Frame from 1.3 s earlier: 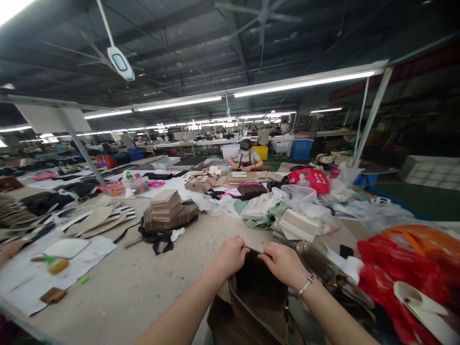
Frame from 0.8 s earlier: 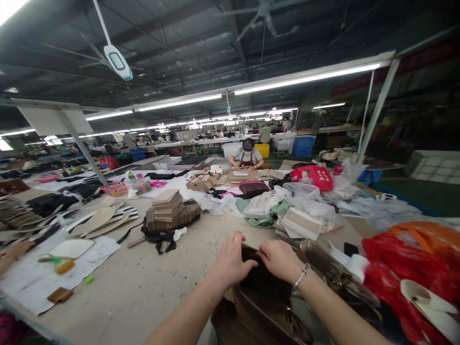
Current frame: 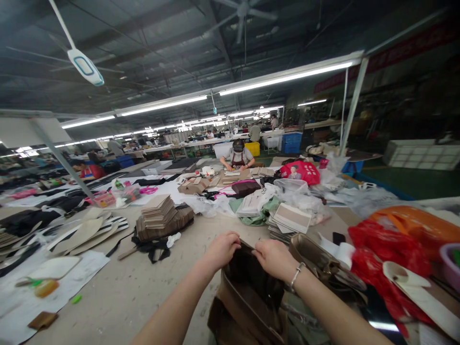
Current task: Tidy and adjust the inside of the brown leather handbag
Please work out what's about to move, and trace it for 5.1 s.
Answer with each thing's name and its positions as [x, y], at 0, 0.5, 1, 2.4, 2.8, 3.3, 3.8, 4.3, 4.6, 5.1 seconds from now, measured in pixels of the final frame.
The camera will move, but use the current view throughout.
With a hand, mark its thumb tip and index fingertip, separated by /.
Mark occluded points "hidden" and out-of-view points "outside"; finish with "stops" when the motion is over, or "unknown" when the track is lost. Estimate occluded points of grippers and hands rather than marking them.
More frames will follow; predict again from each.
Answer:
brown leather handbag: [250, 299] [248, 300] [251, 301] [250, 295] [253, 295] [253, 287] [245, 291] [246, 297] stops
left hand: [239, 246]/[241, 247] [239, 243]/[240, 244] [238, 243]/[240, 244] [220, 250]/[226, 239] [231, 254]/[233, 256] [235, 241]/[236, 243] [235, 242]/[235, 242] [240, 249]/[239, 249] stops
right hand: [254, 250]/[260, 255] [254, 250]/[261, 257] [244, 248]/[252, 252] [252, 243]/[257, 247] [253, 242]/[256, 246] [250, 244]/[254, 248] [248, 245]/[254, 251] [254, 251]/[262, 260] [253, 255]/[259, 254] [244, 246]/[252, 253]

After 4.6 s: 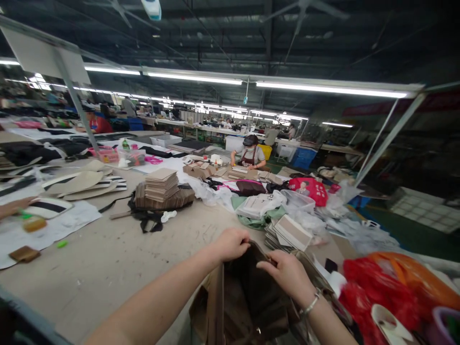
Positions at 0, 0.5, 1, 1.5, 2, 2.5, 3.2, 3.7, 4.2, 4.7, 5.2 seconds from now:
brown leather handbag: [246, 302] [243, 303] [246, 308] [246, 309] [246, 304] [248, 301] [255, 304] stops
left hand: [248, 245]/[248, 247] [247, 246]/[246, 247] [248, 246]/[248, 246] [249, 247]/[252, 245] [246, 246]/[249, 245] [252, 255]/[252, 238] [246, 252]/[247, 255] [247, 247]/[243, 251] [245, 244]/[241, 249] [245, 246]/[242, 244] [242, 251]/[245, 247]
right hand: [260, 262]/[266, 262] [253, 249]/[258, 258] [257, 248]/[259, 257] [257, 246]/[260, 255] [251, 252]/[250, 243] [256, 243]/[256, 248] [257, 247]/[257, 248] [258, 244]/[257, 248] [256, 245]/[258, 248] [255, 242]/[254, 244] [255, 242]/[254, 245]

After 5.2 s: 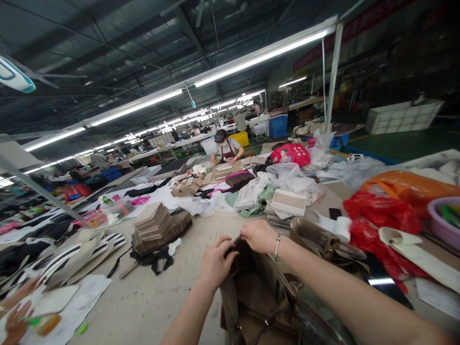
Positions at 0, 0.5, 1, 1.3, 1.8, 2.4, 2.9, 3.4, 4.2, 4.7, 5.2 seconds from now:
brown leather handbag: [259, 297] [260, 297] [260, 298] [258, 296] [256, 298] [250, 300] [253, 299] [254, 297] [255, 300] [252, 302] [251, 302]
left hand: [234, 252]/[235, 247] [232, 249]/[233, 254] [230, 244]/[229, 251] [230, 246]/[229, 252] [230, 249]/[226, 245] [225, 249]/[229, 245] [226, 247]/[228, 249] [226, 245]/[227, 249] [229, 251]/[224, 241] [226, 253]/[226, 251] [227, 254]/[225, 252]
right hand: [243, 237]/[244, 239] [241, 238]/[244, 241] [240, 237]/[243, 240] [237, 243]/[236, 237] [238, 240]/[240, 243] [237, 240]/[239, 243] [237, 240]/[239, 243] [238, 239]/[240, 243] [234, 242]/[236, 245] [234, 243]/[237, 245] [233, 248]/[234, 247]

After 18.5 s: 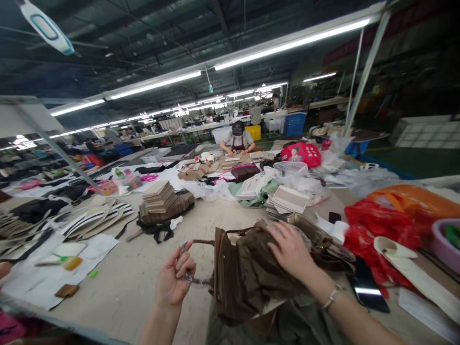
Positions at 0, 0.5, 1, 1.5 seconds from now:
brown leather handbag: [252, 276] [238, 267] [242, 276] [239, 277]
left hand: [181, 249]/[191, 241] [166, 256]/[181, 250] [213, 271]/[206, 253] [219, 252]/[219, 243]
right hand: [271, 246]/[267, 231] [318, 268]/[306, 257] unknown

